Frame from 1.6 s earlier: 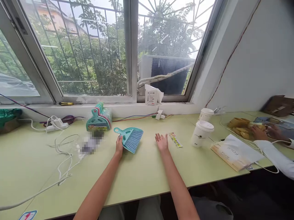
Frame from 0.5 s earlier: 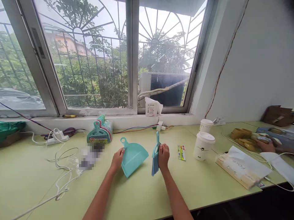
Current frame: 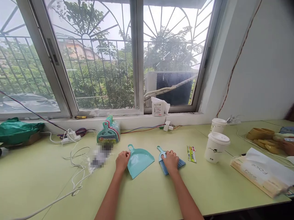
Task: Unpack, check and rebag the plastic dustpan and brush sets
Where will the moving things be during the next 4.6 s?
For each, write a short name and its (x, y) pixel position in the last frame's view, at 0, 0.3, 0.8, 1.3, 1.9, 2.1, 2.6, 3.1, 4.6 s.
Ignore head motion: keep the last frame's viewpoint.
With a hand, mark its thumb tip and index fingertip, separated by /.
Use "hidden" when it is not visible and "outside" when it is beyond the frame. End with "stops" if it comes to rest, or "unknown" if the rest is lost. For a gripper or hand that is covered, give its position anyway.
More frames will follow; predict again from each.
teal plastic dustpan: (139, 161) (136, 157) (150, 154) (152, 151) (148, 149) (147, 149) (147, 153) (138, 148) (133, 147)
teal brush with blue bristles: (168, 160) (168, 162) (147, 154) (150, 152) (146, 149) (145, 149) (145, 152) (137, 147) (132, 146)
colourful paper label: (192, 154) (192, 154) (192, 154) (192, 154) (192, 154) (192, 154) (192, 154) (191, 153) (139, 144)
left hand: (130, 153)/(130, 156) (126, 153)/(126, 156) (139, 153)/(138, 154) (140, 153)/(143, 154) (140, 153)/(142, 153) (138, 153)/(141, 154) (134, 150)/(131, 144) (134, 149)/(132, 147) (132, 150)/(131, 147)
right hand: (164, 154)/(166, 155) (164, 156)/(166, 156) (144, 152)/(145, 151) (145, 151)/(146, 150) (144, 149)/(142, 149) (143, 149)/(142, 149) (141, 151)/(140, 149) (180, 151)/(180, 146) (139, 150)/(140, 145)

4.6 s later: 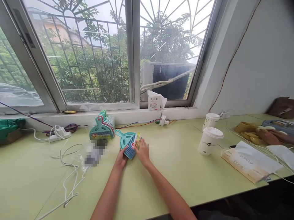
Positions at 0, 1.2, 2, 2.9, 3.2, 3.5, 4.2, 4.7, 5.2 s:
teal plastic dustpan: (129, 144) (133, 144) (146, 140) (142, 152) (141, 148) (141, 145) (144, 148) (141, 144) (142, 141)
teal brush with blue bristles: (128, 142) (131, 142) (144, 138) (139, 150) (139, 146) (140, 143) (142, 145) (139, 142) (141, 138)
colourful paper label: (136, 142) (137, 148) (149, 144) (147, 152) (144, 151) (146, 148) (146, 150) (144, 148) (145, 146)
clear plastic bag: (91, 157) (91, 157) (124, 147) (120, 144) (132, 140) (131, 141) (138, 139) (137, 136) (138, 136)
left hand: (128, 146)/(127, 143) (123, 145)/(123, 143) (132, 153)/(132, 148) (121, 148)/(122, 145) (131, 148)/(132, 144) (123, 145)/(111, 144) (138, 149)/(140, 145) (132, 144)/(136, 144) (137, 147)/(135, 145)
right hand: (135, 146)/(136, 141) (137, 149)/(138, 147) (148, 146)/(149, 144) (147, 155)/(146, 151) (143, 153)/(145, 150) (144, 151)/(146, 149) (145, 152)/(146, 150) (145, 149)/(147, 147) (145, 148)/(146, 146)

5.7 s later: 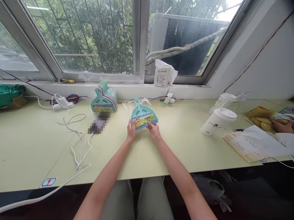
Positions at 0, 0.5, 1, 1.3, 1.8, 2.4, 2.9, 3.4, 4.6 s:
clear plastic bag: (141, 111) (144, 114) (144, 119) (146, 119) (145, 118) (147, 118) (147, 119) (144, 118) (141, 121)
left hand: (135, 120)/(136, 119) (139, 121)/(138, 117) (139, 122)/(136, 118) (141, 123)/(138, 118) (141, 123)/(138, 119) (142, 123)/(138, 119) (142, 124)/(139, 119) (139, 123)/(136, 117) (137, 124)/(135, 119)
right hand: (148, 121)/(149, 120) (151, 120)/(152, 118) (150, 120)/(151, 119) (155, 119)/(153, 120) (156, 118)/(153, 120) (157, 118)/(153, 120) (157, 118)/(153, 120) (149, 121)/(150, 120) (150, 123)/(152, 117)

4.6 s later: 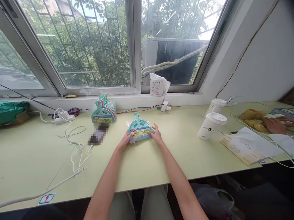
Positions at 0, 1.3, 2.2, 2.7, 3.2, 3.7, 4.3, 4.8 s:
teal plastic dustpan: (140, 129) (139, 107) (139, 107) (139, 107) (141, 103) (142, 106) (143, 102) (142, 103)
teal brush with blue bristles: (140, 126) (139, 105) (140, 105) (139, 105) (141, 102) (142, 105) (143, 101) (142, 102)
colourful paper label: (141, 133) (139, 111) (140, 110) (139, 111) (141, 108) stops
clear plastic bag: (140, 130) (139, 108) (139, 107) (139, 107) (141, 103) stops
left hand: (136, 132)/(134, 128) (132, 112)/(132, 112) (134, 124)/(134, 120) (140, 118)/(140, 116) (140, 113)/(140, 109) (138, 110)/(138, 109) (137, 109)/(136, 104) (143, 113)/(144, 113)
right hand: (148, 131)/(151, 125) (146, 112)/(147, 110) (145, 109)/(150, 106) (143, 117)/(143, 116) (142, 113)/(145, 108) (146, 110)/(146, 107) (147, 108)/(146, 105) (146, 108)/(144, 108)

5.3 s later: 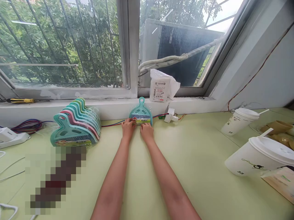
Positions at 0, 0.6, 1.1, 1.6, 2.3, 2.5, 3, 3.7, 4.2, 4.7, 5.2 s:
teal plastic dustpan: (72, 133) (72, 133) (72, 133) (72, 133) (72, 133) (72, 133) (72, 133) (72, 133) (72, 133) (86, 135) (130, 157)
teal brush with blue bristles: (71, 131) (71, 131) (71, 131) (71, 131) (71, 131) (71, 131) (71, 131) (71, 131) (71, 131) (88, 133) (127, 153)
colourful paper label: (73, 142) (73, 142) (73, 142) (73, 142) (73, 142) (73, 142) (73, 142) (73, 142) (73, 142) (78, 149) (133, 173)
clear plastic bag: (73, 134) (73, 134) (73, 134) (73, 134) (73, 134) (73, 134) (73, 134) (73, 134) (73, 134) (83, 136) (130, 162)
left hand: (135, 124)/(136, 123) (133, 124)/(135, 125) (133, 124)/(134, 124) (141, 127)/(142, 124) (142, 125)/(141, 122) (138, 121)/(138, 119) (134, 122)/(135, 117) (109, 156)/(110, 148) (60, 145)/(44, 143) (67, 136)/(66, 136) (113, 164)/(112, 161)
right hand: (142, 126)/(141, 127) (148, 124)/(147, 124) (150, 122)/(149, 122) (148, 122)/(148, 121) (146, 124)/(148, 120) (148, 122)/(148, 117) (147, 121)/(147, 115) (146, 141)/(140, 137) (122, 200)/(117, 185) (124, 198)/(115, 182) (135, 205)/(128, 194)

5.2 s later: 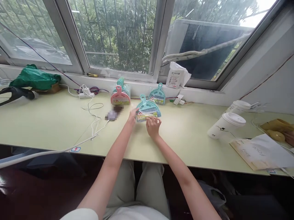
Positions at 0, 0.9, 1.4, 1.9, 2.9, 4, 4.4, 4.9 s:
teal plastic dustpan: (147, 109) (156, 112) (154, 113) (153, 114) (153, 119) (147, 118) (154, 126) (143, 123)
teal brush with blue bristles: (147, 107) (154, 109) (153, 110) (151, 111) (151, 117) (146, 116) (154, 121) (168, 126)
colourful paper label: (148, 115) (157, 116) (157, 117) (156, 117) (158, 120) (180, 116) stops
clear plastic bag: (147, 111) (156, 113) (153, 113) (152, 113) (130, 113) (113, 112) stops
bagged pink dustpan and brush set: (120, 97) (121, 108) (121, 104) (121, 95) stops
left hand: (140, 107)/(139, 108) (129, 121)/(130, 113) (119, 108)/(121, 106) (127, 97)/(128, 96) (125, 109)/(123, 104) (141, 111)/(144, 113) (151, 114)/(155, 113) (136, 115)/(136, 116)
right hand: (148, 121)/(146, 119) (159, 117)/(161, 116) (159, 117)/(161, 117) (158, 117)/(159, 116) (159, 119)/(161, 118) unknown

